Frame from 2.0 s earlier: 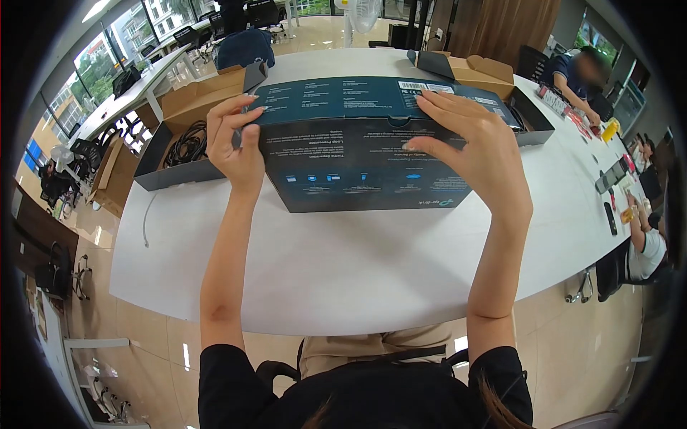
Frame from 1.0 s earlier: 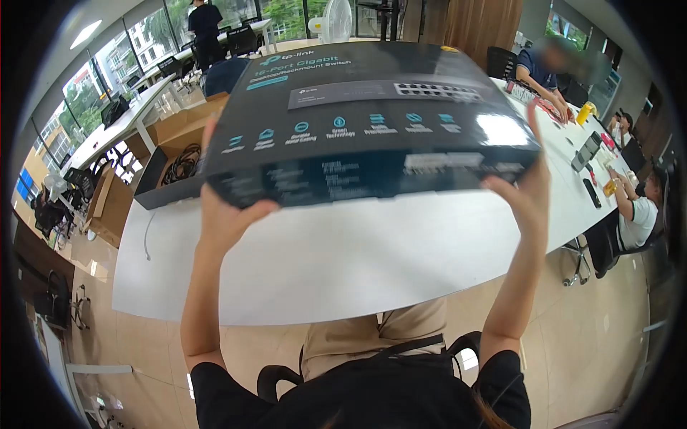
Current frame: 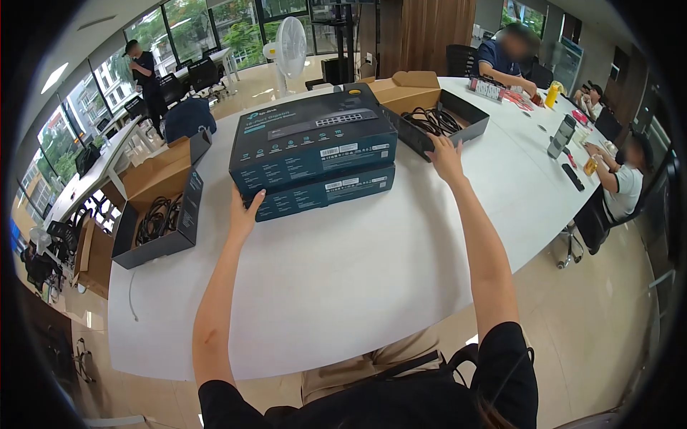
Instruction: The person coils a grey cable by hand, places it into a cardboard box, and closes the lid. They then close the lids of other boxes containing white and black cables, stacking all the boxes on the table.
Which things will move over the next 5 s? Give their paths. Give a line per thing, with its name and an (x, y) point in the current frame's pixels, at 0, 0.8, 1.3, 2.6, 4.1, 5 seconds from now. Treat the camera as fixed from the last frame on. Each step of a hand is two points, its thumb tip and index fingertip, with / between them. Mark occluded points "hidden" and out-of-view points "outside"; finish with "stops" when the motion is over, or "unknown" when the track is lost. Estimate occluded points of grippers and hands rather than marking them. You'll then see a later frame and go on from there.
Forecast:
dark teal TP-Link switch box: (311, 137) (278, 124) stops
dark teal TP-Link switch box: (432, 118) (459, 213) (469, 250) (330, 265) (345, 312) (277, 184)
left hand: (263, 191)/(245, 173) (317, 208)/(289, 178) (416, 190)/(402, 183) (235, 200)/(230, 181) (268, 393)/(255, 366) (210, 191)/(193, 161)
right hand: (428, 151)/(431, 134) (500, 207)/(517, 185) (539, 283)/(542, 267) (435, 219)/(461, 178) (476, 296)/(496, 275) (419, 97)/(418, 68)

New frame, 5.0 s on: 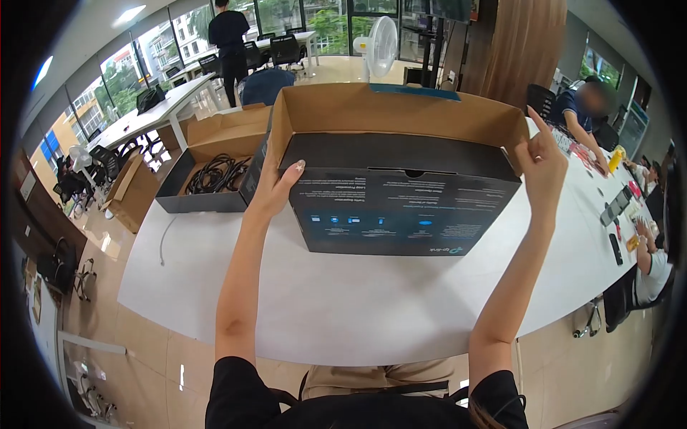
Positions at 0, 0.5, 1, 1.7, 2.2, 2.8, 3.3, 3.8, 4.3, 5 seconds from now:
dark teal TP-Link switch box: (395, 182) (400, 195) (399, 195) (398, 196) (398, 194) (391, 160) (412, 130) (401, 114) stops
dark teal TP-Link switch box: (215, 169) (215, 169) (215, 169) (215, 169) (215, 169) (215, 169) (215, 169) (215, 169) (215, 169) (211, 195)
left hand: (300, 165)/(287, 130) (303, 165)/(298, 138) (300, 159)/(306, 120) (302, 160)/(307, 140) (290, 137)/(298, 128) (164, 207)/(151, 154) (320, 153)/(292, 106) (341, 308)/(355, 306) (322, 340)/(354, 352) (228, 231)/(224, 221)
right hand: (523, 139)/(529, 112) (523, 137)/(518, 146) (438, 160)/(454, 147) (438, 166)/(442, 144) (491, 144)/(498, 141) (603, 202)/(619, 162) (507, 151)/(532, 116) (476, 147)/(496, 122) (473, 151)/(488, 124) (477, 144)/(489, 121)

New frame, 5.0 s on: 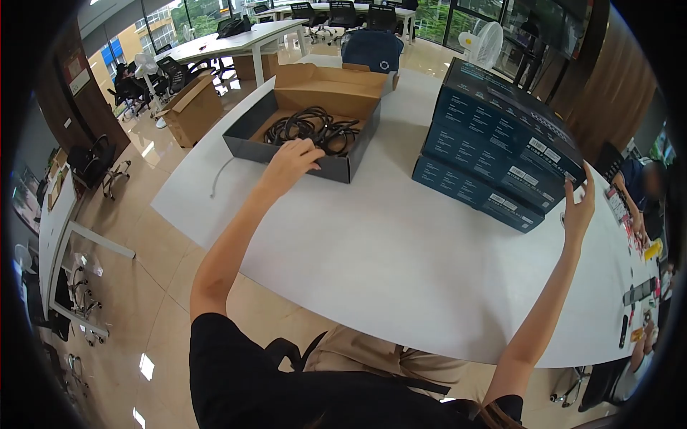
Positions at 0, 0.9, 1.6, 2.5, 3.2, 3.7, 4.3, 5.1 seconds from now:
dark teal TP-Link switch box: (308, 127) (308, 190) (381, 173) (486, 279) (493, 268) (515, 293) (514, 315) (498, 346)
left hand: (318, 167)/(319, 156) (249, 220)/(223, 180) (281, 214)/(228, 153) (436, 327)/(405, 289) (437, 257)/(423, 192) (407, 243)/(401, 198) (375, 312)/(400, 291) (337, 345)/(350, 318)
right hand: (571, 179)/(585, 163) (390, 150)/(395, 146) (558, 119)/(557, 116) (559, 275)/(567, 258) (584, 258)/(580, 243) (557, 306)/(588, 283) (520, 364)/(539, 348) (528, 374)/(543, 364)

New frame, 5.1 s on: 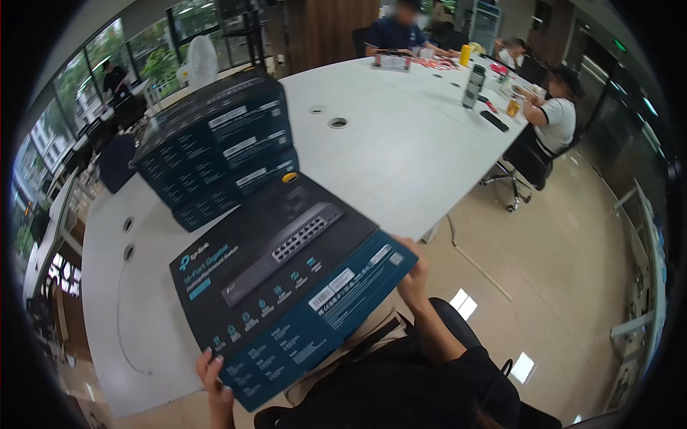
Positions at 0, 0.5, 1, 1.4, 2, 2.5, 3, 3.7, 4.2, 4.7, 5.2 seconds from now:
dark teal TP-Link switch box: (288, 284) (198, 197) (201, 188) (202, 191) (201, 195) (238, 187) (254, 215) (292, 257) (286, 248) (176, 124) (172, 68)
left hand: (226, 383)/(214, 360) (144, 244)/(125, 218) (138, 215)/(117, 192) (136, 211)/(122, 189) (135, 211)/(125, 188) (127, 214)/(126, 195) (141, 257)/(141, 241) (226, 313)/(203, 299) (190, 295)/(199, 292) (81, 235)/(96, 223) (112, 109)/(120, 115)
right hand: (393, 255)/(393, 236) (307, 113)/(309, 96) (278, 98)/(282, 76) (258, 99)/(265, 100) (213, 143)/(210, 129) (224, 164)/(230, 152) (322, 220)/(396, 176) (345, 268)/(374, 230) (372, 232)/(374, 222) (337, 72)/(332, 85) (255, 41)/(262, 55)

